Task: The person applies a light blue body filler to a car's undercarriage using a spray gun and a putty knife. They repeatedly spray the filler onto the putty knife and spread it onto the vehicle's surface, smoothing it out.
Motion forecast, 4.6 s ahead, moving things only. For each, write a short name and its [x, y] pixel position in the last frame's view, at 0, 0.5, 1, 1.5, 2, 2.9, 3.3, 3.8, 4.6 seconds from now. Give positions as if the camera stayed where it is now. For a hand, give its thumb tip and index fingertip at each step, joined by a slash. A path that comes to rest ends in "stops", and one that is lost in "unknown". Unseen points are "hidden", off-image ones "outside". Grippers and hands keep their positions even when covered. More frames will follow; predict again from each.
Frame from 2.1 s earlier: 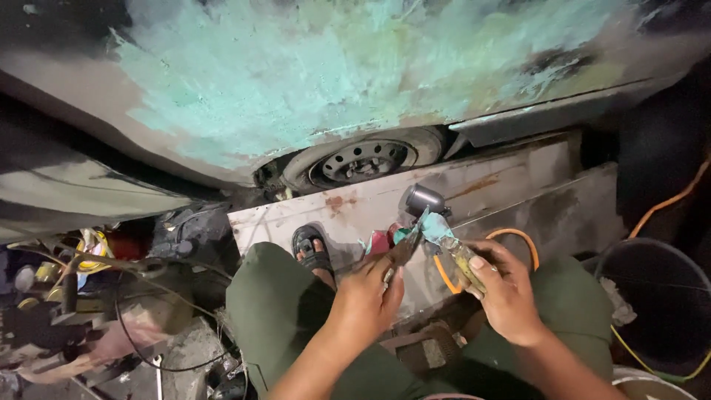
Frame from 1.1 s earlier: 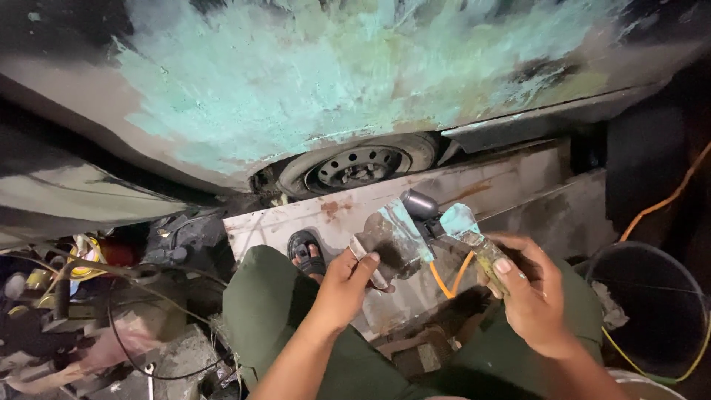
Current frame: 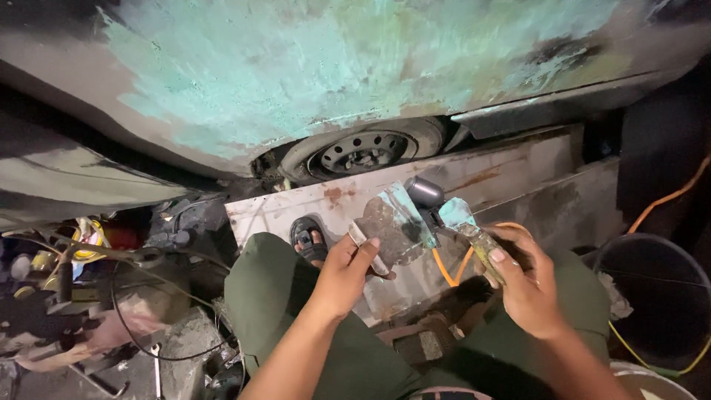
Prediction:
wide metal filler spreader: [392, 231] [394, 231] [391, 221] [398, 215] [413, 227] [411, 209] [415, 210] [400, 217] [185, 155]
narrow putty knife with yellowish handle: [474, 236] [465, 226] [456, 236] [485, 241] [458, 235] [647, 45] [525, 155] [471, 242] [467, 244]
left hand: [377, 240]/[374, 253] [370, 246]/[380, 250] [367, 235]/[374, 231] [385, 236]/[366, 259] [409, 255]/[407, 229] [395, 221]/[387, 241] [393, 219]/[393, 233] [377, 227]/[373, 227] [175, 166]/[191, 162]
right hand: [495, 252]/[483, 235] [476, 241]/[477, 219] [467, 248]/[456, 237] [502, 253]/[491, 240] [477, 242]/[466, 234] [648, 65]/[657, 46] [539, 175]/[535, 152] [485, 252]/[476, 242] [468, 250]/[469, 244]

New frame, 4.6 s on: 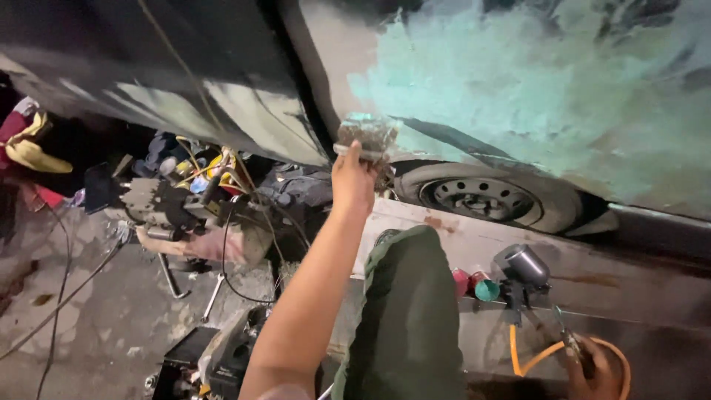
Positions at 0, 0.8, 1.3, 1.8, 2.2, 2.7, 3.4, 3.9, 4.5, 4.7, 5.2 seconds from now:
wide metal filler spreader: [366, 137] [361, 119] [333, 129] [357, 113] [353, 180] [358, 127] [467, 211] [507, 269] [519, 275] [524, 293] [532, 300]
narrow putty knife with yellowish handle: [569, 338] [565, 343] [555, 334] [559, 334] [560, 337] [566, 350] [578, 336] [613, 329] [579, 333] [579, 323] [586, 314]
left hand: [355, 142]/[365, 144] [355, 117]/[362, 122] [343, 150]/[324, 127] [360, 140]/[359, 111] [355, 190]/[362, 197] [351, 131]/[350, 125] [451, 224]/[442, 225] [479, 282]/[482, 286] [493, 292]/[484, 314] [506, 305]/[487, 328] [520, 324]/[499, 318]
right hand: [569, 345]/[570, 339] [565, 342]/[565, 338] [556, 339]/[557, 336] [554, 360]/[554, 343] [563, 345]/[564, 340] [568, 360]/[569, 353] [583, 344]/[592, 331] [627, 349]/[634, 333] [589, 357]/[586, 341] [588, 345]/[588, 334] [593, 330]/[596, 316]

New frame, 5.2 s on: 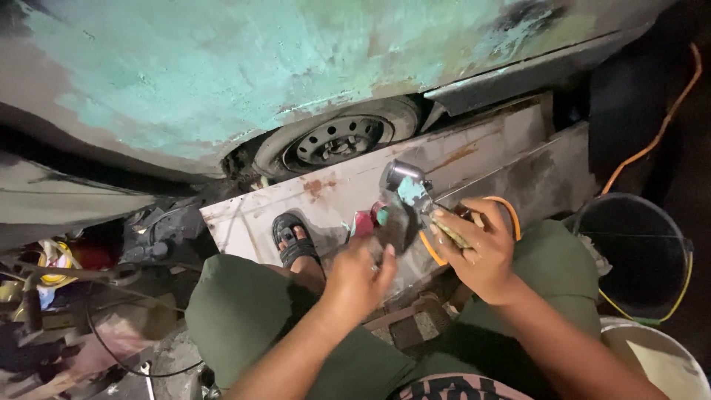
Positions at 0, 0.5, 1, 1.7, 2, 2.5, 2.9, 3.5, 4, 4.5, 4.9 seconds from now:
wide metal filler spreader: [394, 222] [378, 206] [383, 215] [387, 218] [382, 208] [379, 206] [378, 207] [370, 203] [380, 205] [371, 201] [360, 187]
narrow putty knife with yellowish handle: [431, 212] [446, 221] [427, 218] [420, 201] [445, 210] [448, 207] [446, 210] [492, 227] [480, 226] [461, 222] [447, 205]
left hand: [393, 251]/[380, 254] [366, 235]/[377, 251] [379, 237]/[371, 254] [388, 241]/[379, 259] [362, 236]/[372, 251] [361, 235]/[368, 233] [360, 228]/[371, 230] [358, 229]/[364, 224] [363, 228]/[368, 227] [349, 229]/[352, 226] [347, 211]/[349, 209]
right hand: [443, 221]/[436, 211] [459, 232]/[452, 222] [439, 224]/[434, 211] [432, 215]/[424, 201] [452, 215]/[452, 196] [476, 209]/[468, 203] [467, 214]/[457, 204] [508, 230]/[501, 227] [495, 230]/[486, 222] [478, 227]/[468, 217] [467, 210]/[457, 201]

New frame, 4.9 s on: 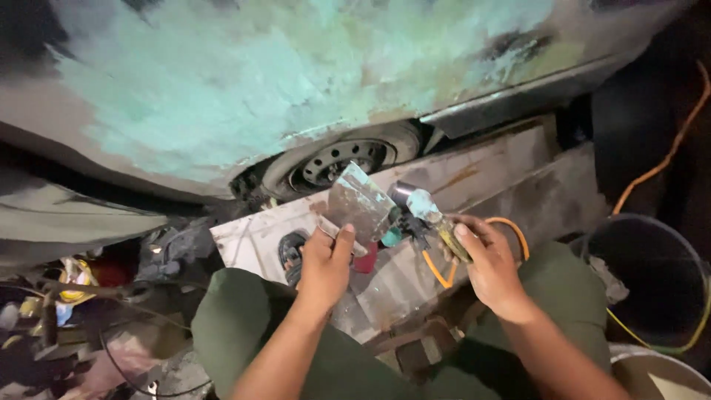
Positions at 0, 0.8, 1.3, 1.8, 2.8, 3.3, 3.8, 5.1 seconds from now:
wide metal filler spreader: [357, 206] [350, 210] [378, 238] [375, 227] [370, 233] [394, 250] [400, 250] [358, 209]
narrow putty knife with yellowish handle: [439, 223] [432, 233] [420, 227] [456, 221] [449, 251] [443, 237] [457, 222] [441, 205]
left hand: [344, 229]/[346, 227] [343, 236]/[323, 277] [377, 261]/[376, 252] [334, 256]/[370, 225] [330, 256]/[375, 239] [375, 273]/[397, 252] [354, 266]/[399, 250] [350, 238]/[348, 221]
right hand: [459, 228]/[449, 220] [450, 238]/[442, 227] [439, 231]/[432, 221] [473, 230]/[464, 218] [467, 255]/[456, 249] [463, 237]/[453, 237] [474, 227]/[462, 219] [455, 210]/[451, 205]

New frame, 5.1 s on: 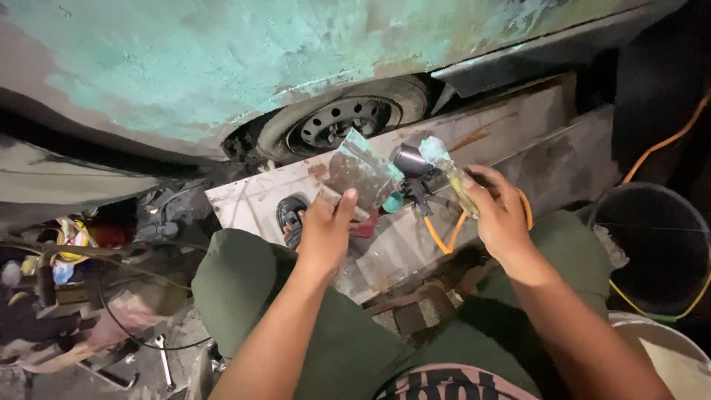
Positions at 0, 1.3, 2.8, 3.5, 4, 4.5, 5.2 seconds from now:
wide metal filler spreader: [359, 176] [112, 113] [59, 104] [212, 179] [298, 209] [362, 230] [355, 204]
narrow putty knife with yellowish handle: [450, 172] [316, 119] [381, 192] [404, 177] [407, 186] [430, 204] [492, 203]
left hand: [350, 206]/[348, 188] [98, 110]/[112, 105] [93, 148]/[33, 101] [221, 199]/[222, 196] [274, 230]/[279, 221] [336, 247]/[333, 255] [344, 232]/[321, 269]
right hand: [465, 178]/[460, 172] [330, 139]/[330, 116] [392, 207]/[391, 189] [414, 190]/[411, 177] [422, 210]/[417, 182] [441, 226]/[436, 208] [513, 219]/[503, 199]

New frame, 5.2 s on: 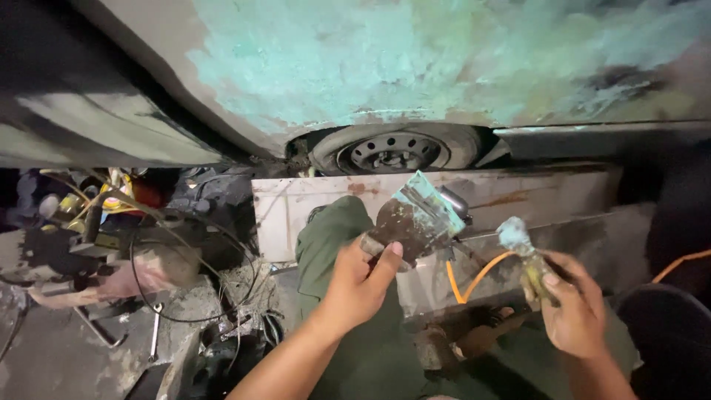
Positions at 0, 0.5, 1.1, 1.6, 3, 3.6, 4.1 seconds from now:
wide metal filler spreader: [413, 222] [429, 239] [422, 257] [399, 257] [221, 94] [209, 96] [340, 167]
narrow putty knife with yellowish handle: [530, 260] [495, 264] [478, 263] [476, 257] [482, 256] [469, 268] [457, 253]
left hand: [397, 245]/[367, 272] [416, 265]/[408, 284] [414, 280]/[412, 273] [389, 276]/[358, 297] [210, 102]/[221, 98] [200, 102]/[211, 102] [322, 182]/[331, 181]
right hand: [549, 280]/[542, 259] [514, 283]/[503, 262] [497, 280]/[486, 260] [488, 278]/[484, 250] [485, 274]/[487, 250] [474, 283]/[476, 262] [462, 263]/[471, 252]

